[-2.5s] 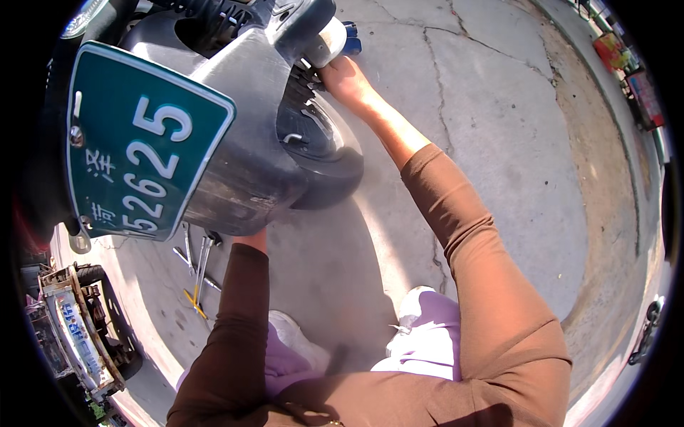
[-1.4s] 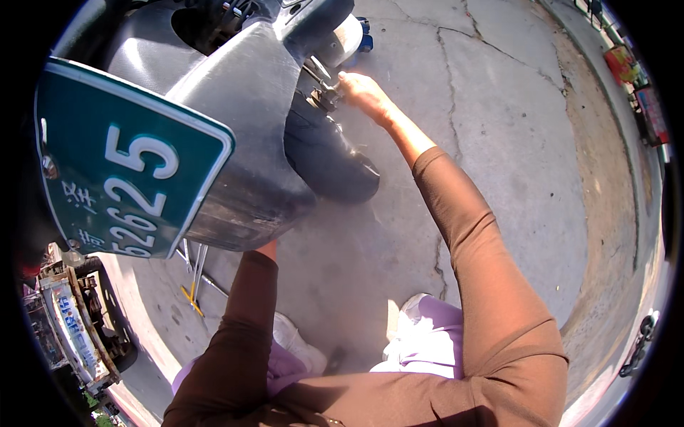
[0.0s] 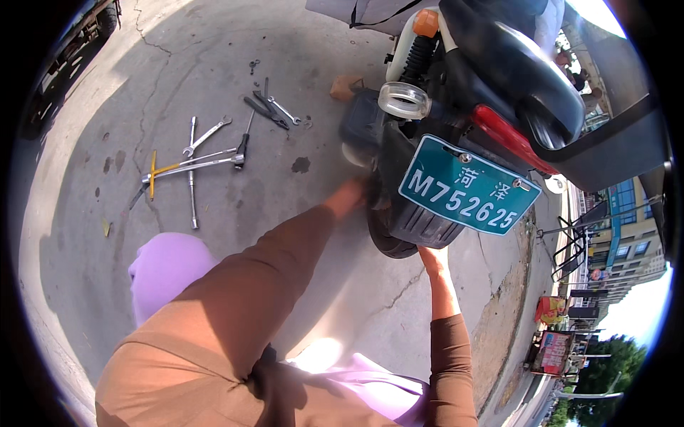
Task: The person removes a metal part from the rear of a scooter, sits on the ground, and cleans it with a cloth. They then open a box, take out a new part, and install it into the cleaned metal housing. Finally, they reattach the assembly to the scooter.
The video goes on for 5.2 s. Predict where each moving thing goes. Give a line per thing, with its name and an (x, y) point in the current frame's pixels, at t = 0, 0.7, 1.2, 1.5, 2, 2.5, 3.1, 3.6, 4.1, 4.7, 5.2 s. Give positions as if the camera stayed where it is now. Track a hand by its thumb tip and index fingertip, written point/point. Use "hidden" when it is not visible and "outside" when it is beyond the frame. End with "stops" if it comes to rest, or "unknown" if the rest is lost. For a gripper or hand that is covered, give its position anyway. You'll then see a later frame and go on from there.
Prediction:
small dark axle spacer: hidden hidden hidden hidden hidden hidden hidden (376, 196) (298, 187) (277, 173) (277, 173)
scooter rear wheel with black tire: (387, 222) (392, 216) (401, 216) (403, 218) (404, 221) (405, 222) (404, 221) (406, 221) (401, 220) (409, 222) (409, 221)
left hand: (367, 178)/(373, 187) (371, 176)/(376, 186) (393, 205)/(386, 203) (392, 204)/(386, 204) (381, 197)/(380, 203) (387, 199)/(385, 204) (387, 203)/(381, 208) (383, 208)/(376, 205) (304, 193)/(295, 189) (387, 169)/(379, 194) (384, 179)/(382, 196)
right hand: (416, 228)/(424, 218) (426, 243)/(434, 238) (443, 254)/(451, 246) (446, 256)/(455, 246) stops

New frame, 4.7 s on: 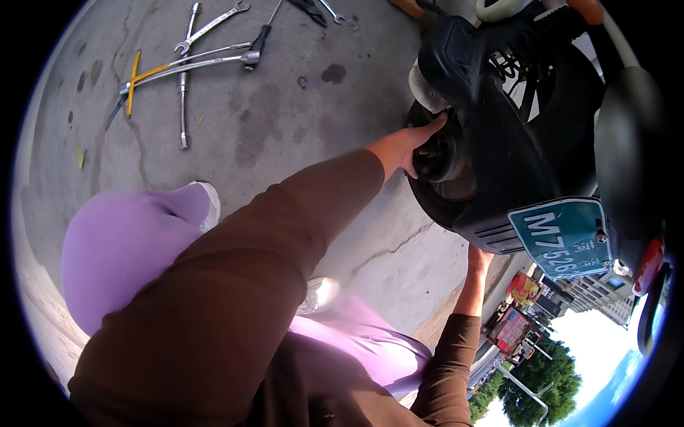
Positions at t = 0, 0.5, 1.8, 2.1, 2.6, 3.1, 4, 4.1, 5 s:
round metal brake backing plate: (436, 153) (431, 156) (265, 103) (273, 93) (220, 127) (198, 139) (198, 122) (202, 119) (205, 141)
pair of curved brown brake shoes: hidden hidden (279, 105) (274, 95) (222, 127) (205, 141) (222, 126) (226, 124) (226, 131)
scooter rear wheel with black tire: (449, 181) (450, 182) (441, 157) stops
left hand: (446, 116)/(420, 134) (438, 125)/(424, 138) (277, 61)/(293, 85) (283, 59)/(290, 84) (218, 85)/(235, 109) (180, 112)/(204, 119) (198, 122)/(218, 128) (204, 122)/(222, 129) (202, 125)/(226, 129)
right hand: (471, 227)/(484, 217) (471, 227)/(482, 217) (474, 222)/(487, 213) (426, 277)/(440, 259) (281, 188)/(283, 178) (225, 160)/(223, 159) (206, 128)/(217, 142) (214, 125)/(220, 142) (241, 114)/(228, 141)

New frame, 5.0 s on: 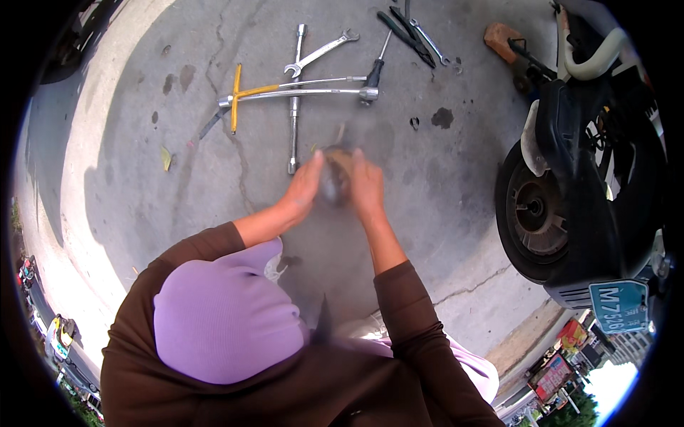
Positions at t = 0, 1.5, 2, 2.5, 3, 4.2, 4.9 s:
round metal brake backing plate: (333, 178) (326, 176) (314, 182) (311, 157) (300, 157) stops
pair of curved brown brake shoes: (342, 165) (348, 178) (363, 193) (378, 190) (390, 170) (395, 184) (390, 84)
left hand: (316, 155)/(337, 160) (320, 145)/(332, 156) (339, 149)/(339, 164) (318, 129)/(321, 138) (289, 119)/(306, 130) (282, 118)/(305, 127) (282, 120)/(303, 128)
right hand: (359, 151)/(342, 175) (354, 177)/(374, 166) (367, 182)/(375, 181) (375, 188)/(375, 181) (400, 166)/(408, 162) (401, 173)/(395, 162) (404, 95)/(411, 85)

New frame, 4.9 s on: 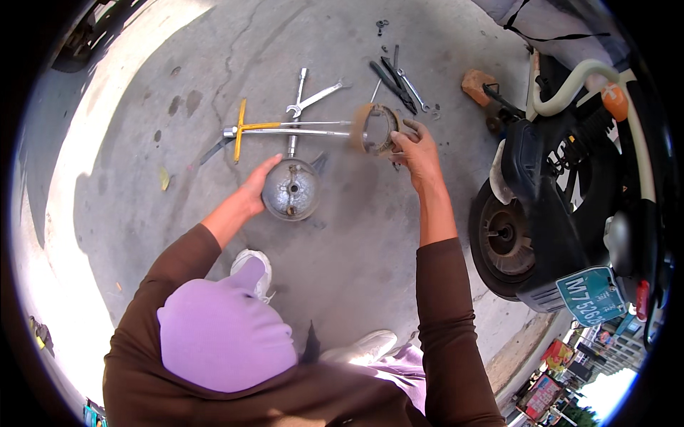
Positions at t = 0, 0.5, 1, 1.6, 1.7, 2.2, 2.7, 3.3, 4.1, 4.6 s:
round metal brake backing plate: (292, 190) (293, 190) (320, 198) (337, 182) (337, 189) (343, 184) (338, 178) (333, 185) (329, 189) (336, 206)
pair of curved brown brake shoes: (377, 129) (326, 16) stops
left hand: (280, 155)/(296, 165) (283, 154)/(299, 166) (299, 158)/(312, 187) (304, 172)/(311, 199) (298, 165)/(295, 195) (312, 182)/(308, 200) (316, 178)/(309, 196) (317, 191)/(310, 200) (303, 189)/(302, 205) (310, 228)/(296, 221)
right hand: (389, 139)/(394, 130) (334, 189)/(338, 186) (335, 226)/(345, 233) (336, 213)/(340, 221) (350, 215)/(352, 222) (351, 212)/(352, 220) (347, 212)/(346, 214) (353, 197)/(353, 203) (365, 220)/(369, 211) (369, 226)/(371, 216)

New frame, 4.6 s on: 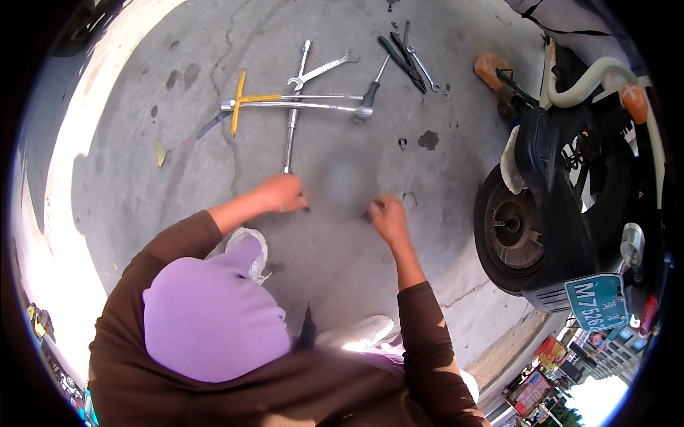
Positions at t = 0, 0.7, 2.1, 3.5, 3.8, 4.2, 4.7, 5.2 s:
round metal brake backing plate: (341, 184) (339, 197) (347, 195) outside outside (443, 420) (538, 358) (590, 298)
left hand: (312, 205)/(297, 197) (198, 235)/(173, 198) (235, 364)/(232, 310) (104, 358)/(103, 354) unknown
right hand: (374, 207)/(376, 197) (380, 269)/(410, 239) (345, 229)/(364, 212) outside outside outside outside (582, 336)/(576, 343)

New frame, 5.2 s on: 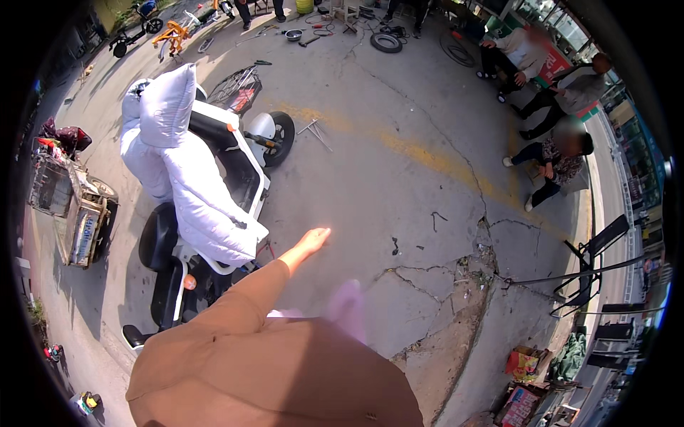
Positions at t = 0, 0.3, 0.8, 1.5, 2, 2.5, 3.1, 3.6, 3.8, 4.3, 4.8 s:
round metal brake backing plate: (381, 333) (421, 293) (459, 207) (453, 112) (441, 42) (445, 21) (451, 8) (455, 3) outside outside outside
black air hose: (456, 50) (456, 50) (456, 50) (456, 50) (456, 50) (456, 50) (456, 50) (456, 50) (456, 50) (468, 39) (470, 43)
left hand: (326, 232)/(326, 238) (275, 230)/(275, 235) (315, 152)/(314, 159) (329, 73)/(327, 81) (364, 40)/(362, 44) (432, 14)/(432, 19) (446, 4)/(445, 8) outside outside outside outside
right hand: (374, 370)/(372, 376) (423, 300)/(419, 307) (461, 212)/(460, 219) (455, 114)/(456, 120) (448, 44)/(447, 48) (454, 22)/(453, 25) (458, 11)/(456, 14) (462, 8)/(461, 10) (464, 7)/(463, 8) (470, 7)/(470, 8) (469, 8)/(470, 9)

